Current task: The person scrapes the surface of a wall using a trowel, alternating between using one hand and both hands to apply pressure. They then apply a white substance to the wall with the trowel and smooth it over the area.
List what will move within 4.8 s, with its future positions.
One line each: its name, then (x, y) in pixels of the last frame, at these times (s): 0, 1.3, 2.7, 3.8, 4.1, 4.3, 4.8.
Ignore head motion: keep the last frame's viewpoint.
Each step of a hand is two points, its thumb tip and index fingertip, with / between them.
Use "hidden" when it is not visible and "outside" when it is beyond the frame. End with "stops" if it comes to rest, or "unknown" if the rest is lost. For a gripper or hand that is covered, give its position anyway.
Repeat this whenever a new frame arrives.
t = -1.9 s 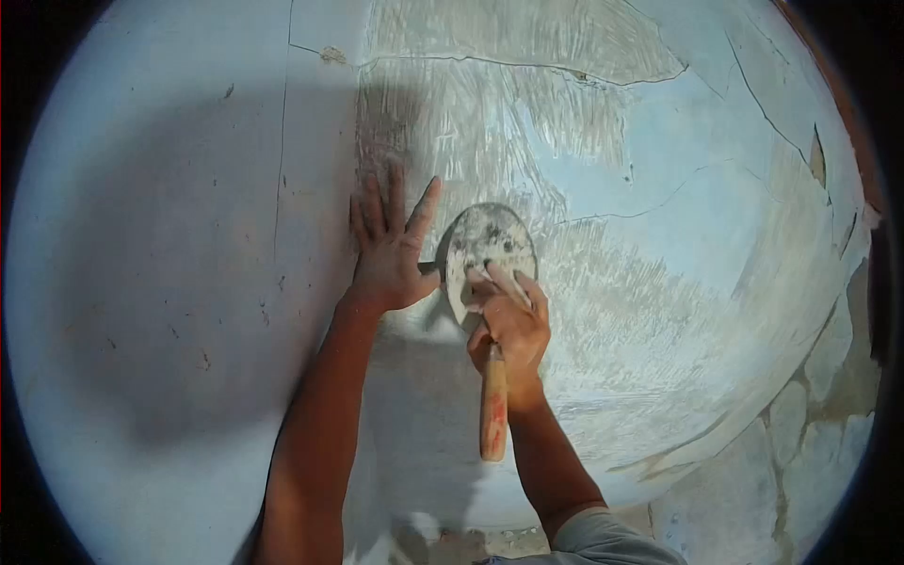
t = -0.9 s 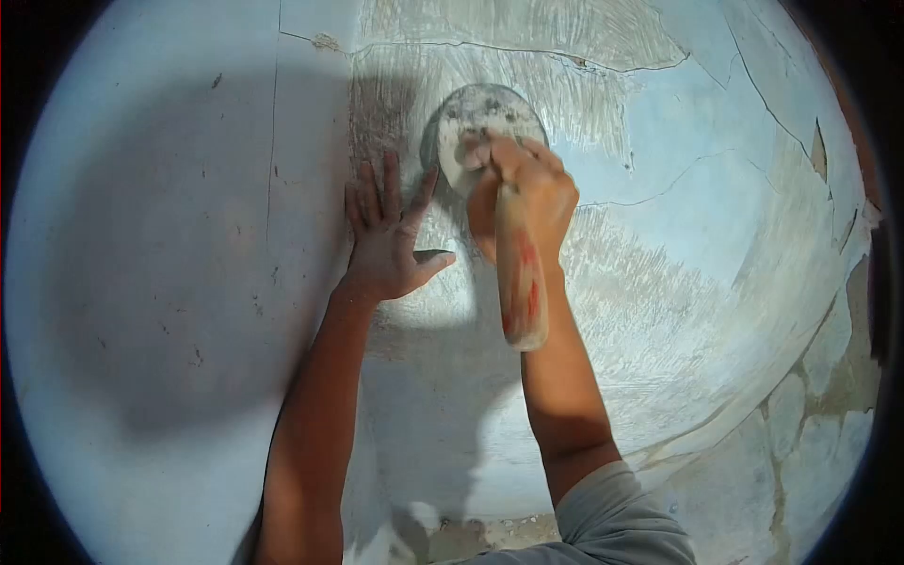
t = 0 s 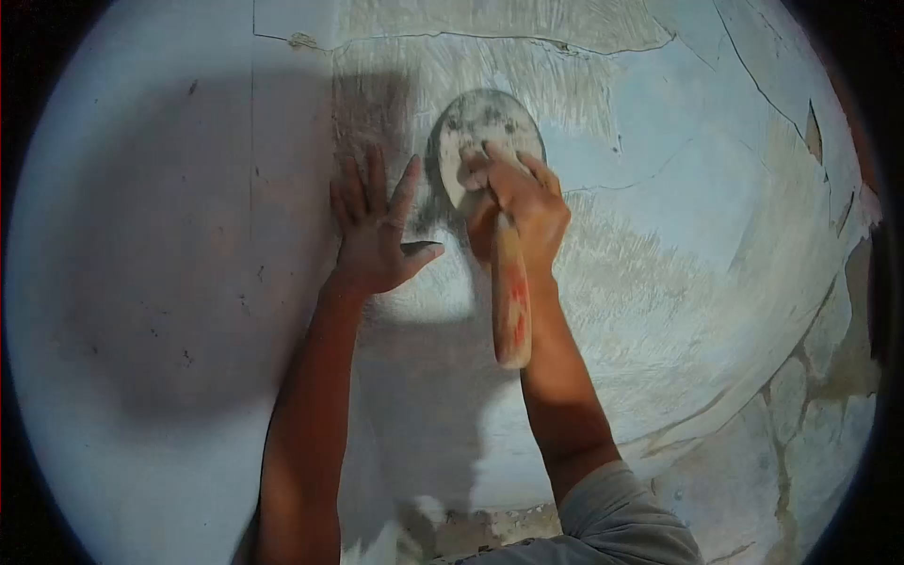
oval trowel with wooden handle: (501, 212) (519, 274) (520, 233) (545, 252) (532, 234) (539, 307) (529, 297)
right hand: (484, 186)/(476, 172) (510, 244)/(492, 254) (504, 200)/(487, 206) (538, 220)/(512, 227) (521, 201)/(506, 215) (532, 285)/(517, 291) (527, 278)/(512, 283)

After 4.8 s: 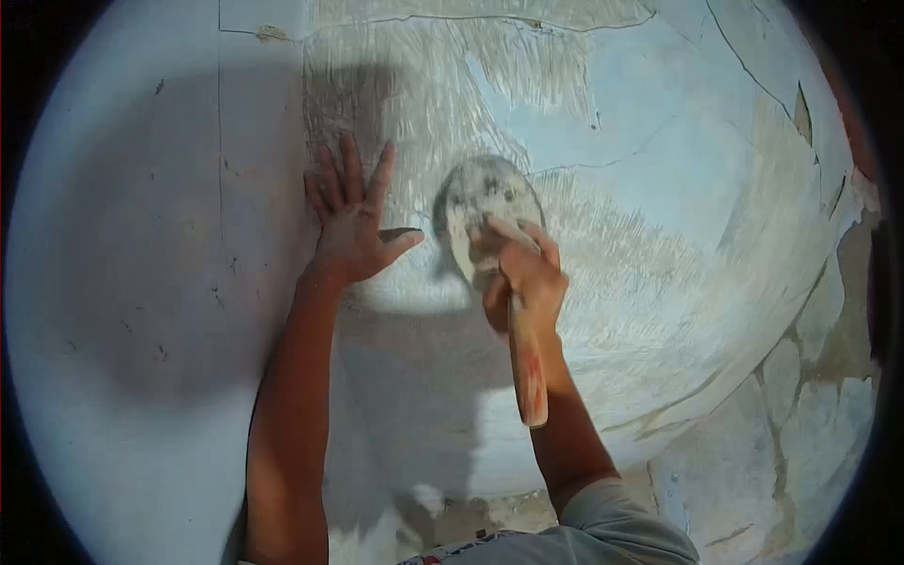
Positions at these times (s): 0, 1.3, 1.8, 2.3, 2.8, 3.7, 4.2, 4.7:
oval trowel with wooden handle: (507, 278) (527, 243) (538, 285) (532, 264) (524, 461) (489, 522) (491, 465) (567, 257)
left hand: (417, 234)/(389, 146) (420, 241)/(395, 149) (421, 243)/(395, 152) (419, 245)/(393, 154) (436, 391)/(420, 332) (524, 506)/(505, 497) (492, 437)/(485, 399) (587, 221)/(577, 190)
right hand: (504, 260)/(488, 265) (517, 216)/(500, 221) (517, 272)/(517, 264) (512, 245)/(510, 238) (521, 458)/(515, 452) (506, 535)/(491, 525) (582, 457)/(562, 431) (684, 115)/(693, 92)

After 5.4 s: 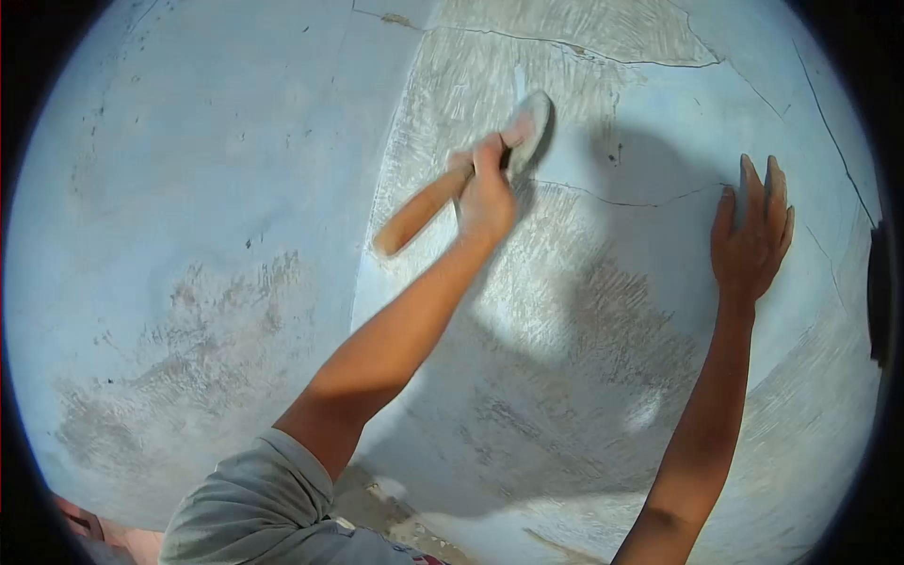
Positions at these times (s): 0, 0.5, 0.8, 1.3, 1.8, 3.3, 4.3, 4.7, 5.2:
oval trowel with wooden handle: (473, 167) (497, 222) (499, 225) (495, 151) (494, 212) (504, 150) (477, 144) (468, 147) (477, 187)
left hand: (496, 157)/(494, 142) (511, 191)/(540, 173) (504, 179)/(535, 173) (504, 134)/(523, 130) (506, 173)/(533, 158) (514, 123)/(538, 129) (496, 119)/(510, 132) (492, 128)/(512, 148) (496, 156)/(519, 160)
right hand: (733, 187)/(746, 157) (732, 194)/(741, 161) (732, 194)/(740, 161) (732, 192)/(740, 160) (730, 198)/(737, 165) (729, 199)/(735, 165) (728, 205)/(734, 173) stops

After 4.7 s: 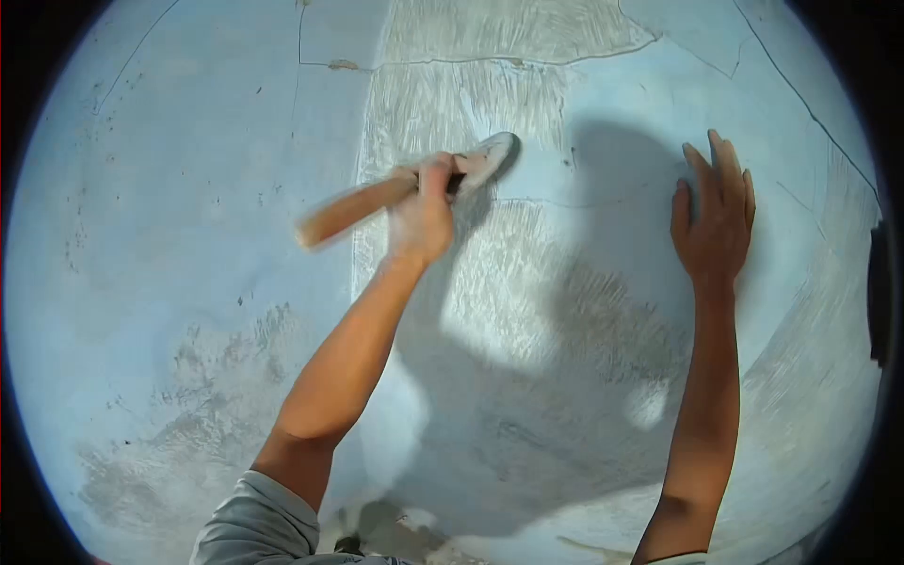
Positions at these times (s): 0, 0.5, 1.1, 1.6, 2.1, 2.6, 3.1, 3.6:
oval trowel with wooden handle: (421, 182) (437, 219) (437, 205) (415, 143) (420, 198) (417, 152) (437, 183) (426, 182)
left hand: (438, 160)/(464, 174) (449, 186)/(474, 184) (454, 177)/(472, 182) (435, 128)/(455, 139) (434, 162)/(460, 170) (437, 130)/(462, 142) (454, 159)/(471, 162) (440, 144)/(468, 146)

